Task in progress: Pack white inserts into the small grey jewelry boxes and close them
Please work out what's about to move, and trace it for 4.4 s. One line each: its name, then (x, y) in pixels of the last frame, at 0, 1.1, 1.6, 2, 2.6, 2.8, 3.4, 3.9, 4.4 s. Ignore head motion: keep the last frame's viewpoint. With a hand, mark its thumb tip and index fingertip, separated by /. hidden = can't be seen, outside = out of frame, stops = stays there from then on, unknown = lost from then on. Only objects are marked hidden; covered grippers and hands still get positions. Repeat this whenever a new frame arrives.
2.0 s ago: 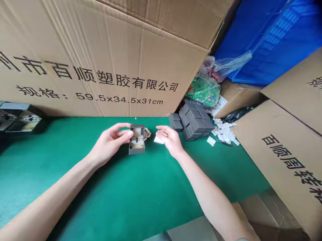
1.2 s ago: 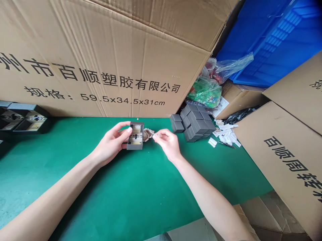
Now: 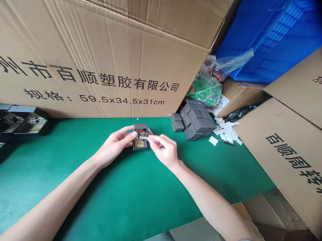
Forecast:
small grey hinged jewelry box: (140, 137) (144, 144) (144, 144) (143, 144) (144, 143) (144, 144) (144, 144) (140, 144) (137, 143)
flat white liner strip: (145, 138) (143, 145) (143, 145) (142, 144) (143, 145) (143, 145) (143, 145) (140, 145) (139, 144)
left hand: (137, 133)/(141, 126) (144, 140)/(146, 137) (143, 141)/(146, 137) (142, 139)/(145, 136) (142, 140)/(144, 136) (143, 141)/(144, 136) (142, 140)/(144, 138) (143, 140)/(141, 137) (141, 140)/(139, 138)
right hand: (151, 141)/(147, 139) (148, 146)/(142, 149) (146, 148)/(141, 146) (145, 147)/(142, 146) (145, 146)/(143, 140) (144, 146)/(143, 141) (145, 146)/(141, 140) (145, 147)/(140, 142) (142, 151)/(137, 148)

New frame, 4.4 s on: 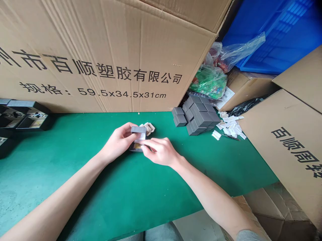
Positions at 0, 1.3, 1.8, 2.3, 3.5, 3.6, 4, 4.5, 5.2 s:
small grey hinged jewelry box: (138, 138) (144, 140) (145, 141) (144, 140) (142, 139) (141, 139) (141, 138) stops
left hand: (142, 134)/(140, 133) (143, 140)/(147, 138) (143, 140)/(147, 138) (143, 140)/(146, 137) (141, 136)/(142, 137) (140, 136)/(142, 137) (138, 136)/(142, 133) stops
right hand: (144, 146)/(139, 143) (143, 147)/(145, 154) (145, 147)/(147, 155) (140, 152)/(146, 159) (141, 147)/(147, 155) (141, 146)/(148, 155) (142, 146)/(146, 152) (143, 145)/(146, 150) (142, 145)/(142, 147)

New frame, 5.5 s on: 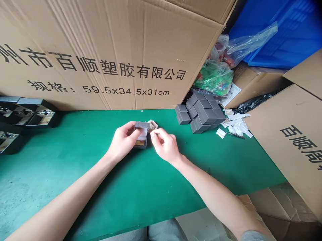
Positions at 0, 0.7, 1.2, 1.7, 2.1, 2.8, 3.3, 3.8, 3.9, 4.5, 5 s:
small grey hinged jewelry box: (141, 135) (144, 136) (142, 137) (137, 134) (135, 133) (132, 131) (131, 129) (133, 128) (135, 130) (142, 134) (141, 135)
flat white liner strip: (142, 135) (144, 137) (144, 137) (139, 135) (139, 133) (134, 133) (133, 130) (135, 130) (137, 132) hidden hidden
left hand: (144, 128)/(145, 128) (147, 130)/(145, 128) (141, 133)/(144, 133) (140, 127)/(141, 127) (143, 128)/(139, 124) (140, 127)/(137, 123) (138, 123)/(137, 121) (137, 123)/(139, 121) (140, 125)/(141, 123) (145, 131)/(147, 127) (144, 133)/(148, 130)
right hand: (152, 134)/(152, 137) (155, 132)/(154, 136) (154, 133)/(153, 136) (154, 133)/(152, 136) (153, 133)/(151, 136) (155, 132)/(150, 128) (150, 136)/(146, 129) (149, 138)/(143, 130) (146, 145)/(138, 140) (143, 147)/(138, 143) (142, 151)/(136, 146)

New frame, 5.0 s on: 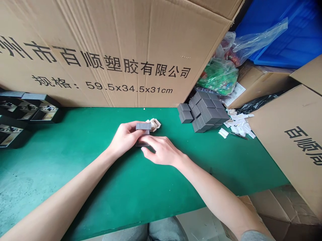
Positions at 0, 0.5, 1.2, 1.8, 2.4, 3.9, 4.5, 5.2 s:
small grey hinged jewelry box: (143, 133) (144, 132) (144, 132) (145, 133) (145, 132) (141, 134) (142, 134) (136, 124)
flat white liner strip: hidden (146, 133) (146, 132) (146, 133) (147, 132) hidden hidden (138, 125)
left hand: (146, 131)/(150, 128) (146, 130)/(149, 127) (145, 130)/(149, 127) (145, 131)/(149, 128) (144, 130)/(149, 127) (148, 131)/(149, 129) (149, 131)/(148, 132) (141, 122)/(140, 117)
right hand: (144, 148)/(138, 143) (145, 143)/(144, 144) (147, 140)/(147, 144) (144, 140)/(146, 143) (144, 142)/(144, 145) (142, 145)/(142, 149) (145, 141)/(147, 147) (158, 126)/(153, 121)

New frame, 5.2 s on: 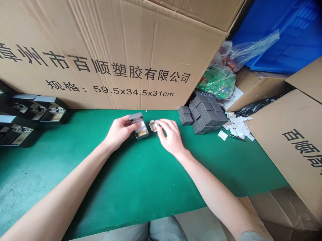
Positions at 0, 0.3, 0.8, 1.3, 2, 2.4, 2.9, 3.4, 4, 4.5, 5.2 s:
small grey hinged jewelry box: (139, 126) (137, 124) (136, 123) (137, 121) (135, 124) (140, 125) (140, 126) (140, 127) (148, 128) (150, 129) (150, 126)
flat white liner strip: (140, 127) (138, 125) (138, 124) (139, 123) (136, 124) (139, 124) (140, 125) (140, 125) (146, 129) (147, 127) (148, 124)
white folded lid insert: (155, 126) (154, 126) (157, 127) (157, 129) (154, 135) (154, 137) (156, 136) (159, 130) (152, 135) (150, 138) (149, 133)
left hand: (144, 124)/(142, 118) (142, 123)/(140, 117) (141, 121)/(139, 112) (142, 120)/(142, 115) (130, 108)/(141, 113) (134, 109)/(145, 116) (134, 111)/(145, 116) (136, 113)/(146, 118) (146, 123)/(152, 120) (148, 127)/(155, 124) (145, 122)/(153, 118)
right hand: (159, 128)/(155, 123) (155, 130)/(152, 128) (154, 132)/(155, 126) (161, 126)/(159, 128) (155, 140)/(153, 133) (155, 141)/(152, 136) (156, 139)/(154, 136) (160, 134)/(160, 131) (155, 139)/(152, 138) (153, 142)/(146, 137) (151, 139)/(149, 139)

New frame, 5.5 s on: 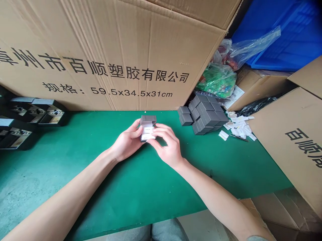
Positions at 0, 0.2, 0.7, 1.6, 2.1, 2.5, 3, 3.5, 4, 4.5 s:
white folded lid insert: (148, 133) (148, 132) (151, 137) (152, 132) (152, 133) (153, 133) (160, 132) stops
left hand: (146, 126)/(150, 121) (146, 126)/(149, 119) (153, 137)/(153, 120) (153, 136)/(151, 120) (154, 138)/(151, 120) (154, 137)/(151, 120) (149, 129)/(148, 117) (144, 124)/(148, 118) stops
right hand: (149, 139)/(151, 138) (150, 137)/(152, 135) (155, 132)/(156, 129) (153, 134)/(151, 130) (153, 137)/(149, 130) (153, 135)/(153, 133) (159, 131)/(163, 127) (159, 134)/(160, 130) (159, 137)/(156, 132) (159, 135)/(156, 130)

